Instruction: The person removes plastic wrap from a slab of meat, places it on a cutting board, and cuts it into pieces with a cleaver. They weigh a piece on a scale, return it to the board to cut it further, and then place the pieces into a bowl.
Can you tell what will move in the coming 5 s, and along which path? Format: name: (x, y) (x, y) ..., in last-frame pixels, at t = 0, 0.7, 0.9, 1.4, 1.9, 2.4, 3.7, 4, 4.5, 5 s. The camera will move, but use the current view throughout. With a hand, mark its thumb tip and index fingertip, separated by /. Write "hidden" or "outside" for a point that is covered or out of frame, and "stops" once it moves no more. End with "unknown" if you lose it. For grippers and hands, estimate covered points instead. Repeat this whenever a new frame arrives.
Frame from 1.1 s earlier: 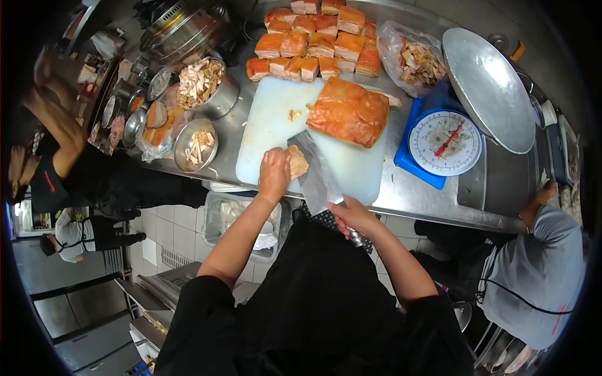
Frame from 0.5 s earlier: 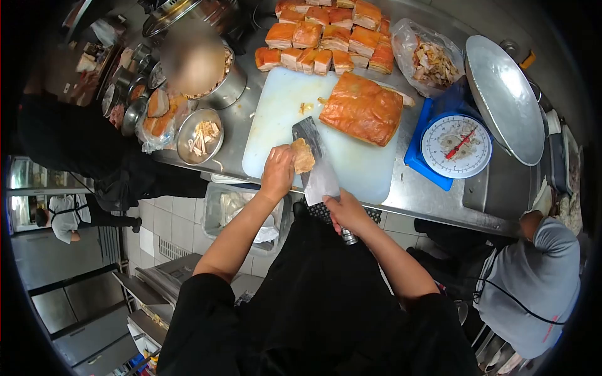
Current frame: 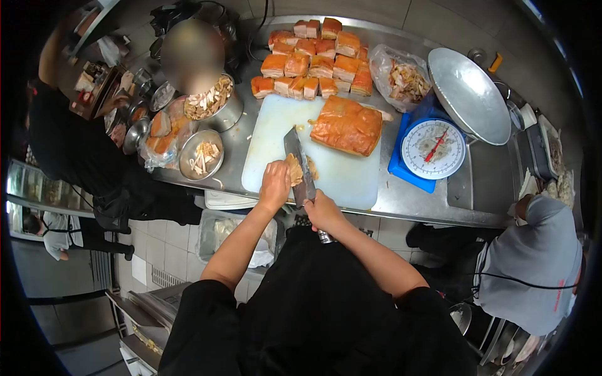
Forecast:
steel cleaver: (300, 170) (321, 135) (343, 142) (332, 146) (296, 142) (287, 136) (285, 138) (285, 141) stops
small piece of pork: (294, 170) (303, 169) (303, 164) (304, 162) (303, 163) (302, 164) (299, 167) (298, 166) (297, 167) (302, 153)
left hand: (287, 170)/(287, 168) (299, 178)/(291, 168) (305, 181)/(294, 158) (297, 158)/(296, 151) (295, 156)/(295, 153) (295, 156)/(294, 152) (292, 157)/(291, 154) (290, 160)/(289, 156) (288, 161)/(287, 159) (285, 162)/(285, 159)
right hand: (304, 200)/(312, 204) (333, 170)/(338, 168) (350, 179)/(356, 180) (349, 182)/(356, 179) (320, 161)/(322, 156) (315, 153)/(318, 149) (308, 154)/(311, 147) (307, 163)/(310, 154) (301, 162)/(305, 154) (302, 165)/(306, 156)

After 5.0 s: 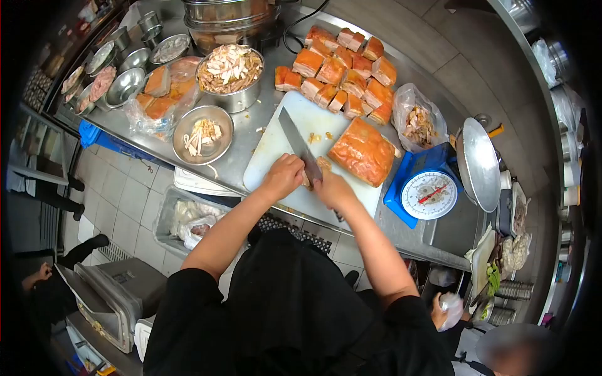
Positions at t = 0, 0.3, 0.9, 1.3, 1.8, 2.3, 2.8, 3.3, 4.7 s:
steel cleaver: (301, 149) (299, 151) (300, 154) (354, 131) (356, 173) (351, 198) (337, 203) (332, 207) (316, 174)
small piece of pork: (320, 167) (320, 168) (321, 167) (323, 174) (320, 172) (310, 173) (305, 178) (303, 181) (203, 137)
left hand: (300, 171)/(300, 168) (298, 173)/(298, 170) (294, 175)/(293, 172) (321, 183)/(321, 169) (322, 179)/(318, 170) (301, 165)/(299, 153) (306, 153)/(299, 139) (308, 175)/(311, 165) (218, 178)/(213, 166)
right hand: (318, 180)/(321, 171) (315, 187)/(319, 178) (310, 184)/(316, 179) (355, 170)/(356, 164) (362, 212)/(366, 215) (364, 234)/(370, 230) (344, 237)/(345, 235) (333, 242)/(333, 241) (344, 213)/(347, 199)

